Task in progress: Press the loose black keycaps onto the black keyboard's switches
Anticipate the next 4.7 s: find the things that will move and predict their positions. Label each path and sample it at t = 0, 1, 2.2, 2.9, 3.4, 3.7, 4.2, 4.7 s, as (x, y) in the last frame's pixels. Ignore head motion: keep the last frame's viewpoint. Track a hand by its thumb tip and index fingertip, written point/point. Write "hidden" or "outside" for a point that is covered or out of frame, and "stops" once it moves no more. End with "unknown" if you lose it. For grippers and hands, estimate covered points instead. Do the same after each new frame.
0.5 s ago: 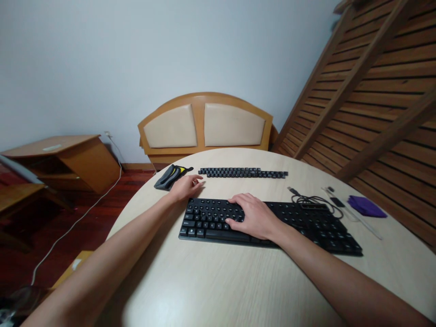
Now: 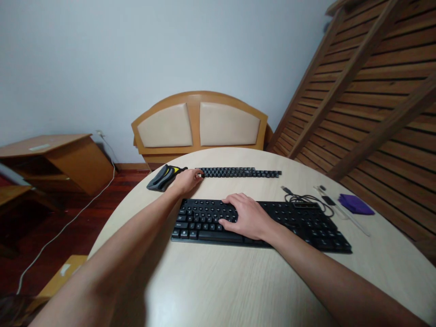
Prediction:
black keycap: (200, 176) (194, 205) (196, 210) stops
left hand: (201, 179)/(203, 175) (195, 204)/(199, 202) (195, 212)/(198, 210) (195, 213)/(201, 213) (194, 213)/(198, 210) (195, 212)/(197, 212) stops

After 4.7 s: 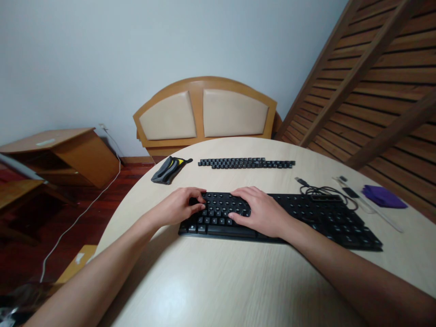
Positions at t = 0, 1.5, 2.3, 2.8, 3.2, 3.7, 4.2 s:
left hand: (204, 205)/(203, 207) (204, 206)/(207, 206) (203, 208)/(206, 207) (204, 205)/(205, 206) (201, 213)/(203, 189) (198, 239)/(202, 190) (194, 244)/(204, 193)
right hand: (231, 214)/(230, 198) (230, 214)/(230, 197) (230, 214)/(231, 196) (230, 214)/(231, 197) (230, 214)/(230, 196) (215, 207)/(213, 204) (205, 206)/(200, 204)

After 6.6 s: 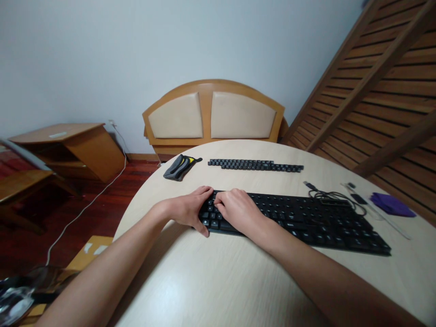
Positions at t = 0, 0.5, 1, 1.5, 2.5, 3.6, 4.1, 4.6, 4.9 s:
black keycap: (223, 167) (223, 167) (223, 167) (222, 168) (222, 198) (222, 202) stops
left hand: (207, 239)/(217, 190) (206, 238)/(217, 191) (207, 239)/(217, 190) (207, 239)/(216, 189) (207, 239)/(219, 190) (205, 238)/(217, 189) (219, 238)/(218, 190) stops
right hand: (218, 201)/(216, 205) (220, 197)/(216, 200) (227, 171)/(225, 167) (224, 170)/(222, 169) (224, 200)/(219, 199) (224, 203)/(221, 201) stops

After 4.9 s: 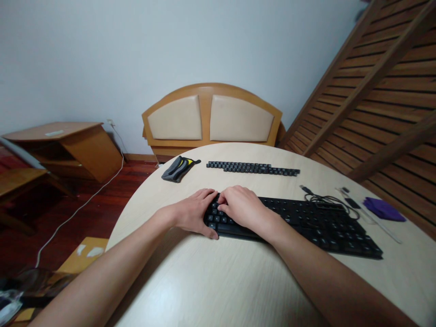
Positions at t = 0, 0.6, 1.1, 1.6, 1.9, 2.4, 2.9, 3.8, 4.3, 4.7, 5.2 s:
black keycap: (225, 170) (225, 170) (225, 170) (225, 170) (224, 169) (225, 180) (229, 197) (230, 202) (225, 201) (225, 202) (222, 205)
left hand: (215, 241)/(222, 194) (216, 242)/(221, 195) (216, 241)/(222, 195) (217, 241)/(220, 194) (217, 241)/(221, 193) (217, 241)/(220, 194) (223, 235)/(219, 192) (226, 206)/(227, 203) (225, 205)/(228, 202) (224, 204)/(226, 203) (221, 208)/(223, 207)
right hand: (221, 207)/(220, 205) (220, 205)/(221, 204) (221, 205)/(221, 205) (229, 180)/(228, 175) (226, 177)/(223, 168) (228, 182)/(223, 179) (229, 200)/(227, 196) (230, 200)/(232, 200) (255, 244)/(241, 196) (251, 242)/(242, 202) (246, 245)/(238, 206)

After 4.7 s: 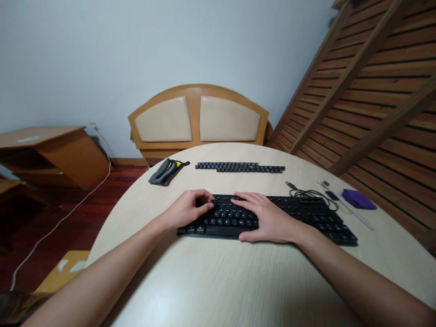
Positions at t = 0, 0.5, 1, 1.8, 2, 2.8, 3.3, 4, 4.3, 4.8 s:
black keyboard: (264, 218) (264, 223) (265, 228) stops
black keycap: (213, 203) (209, 206) (208, 213) (208, 214) (208, 215) (208, 216) (208, 216) (208, 215) hidden hidden
left hand: (213, 205)/(215, 203) (209, 209)/(212, 208) (207, 217)/(209, 216) (205, 216)/(210, 216) (205, 217)/(210, 219) (205, 217)/(210, 215) (206, 217)/(207, 218) stops
right hand: (240, 241)/(231, 202) (235, 244)/(227, 206) (230, 246)/(225, 210) (228, 243)/(225, 212) (228, 242)/(226, 212) unknown

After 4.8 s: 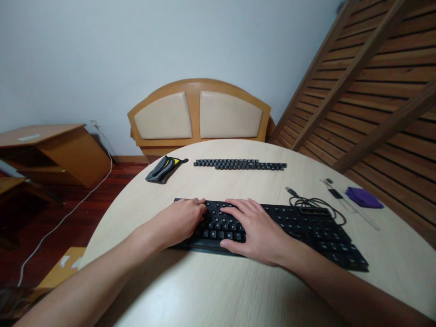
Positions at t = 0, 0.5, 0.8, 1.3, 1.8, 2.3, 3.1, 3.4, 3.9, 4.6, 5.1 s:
black keycap: (217, 167) (217, 167) (217, 167) (213, 172) (209, 177) (209, 205) (211, 215) stops
left hand: (199, 215)/(202, 219) (208, 200)/(206, 200) (216, 173)/(215, 166) unknown

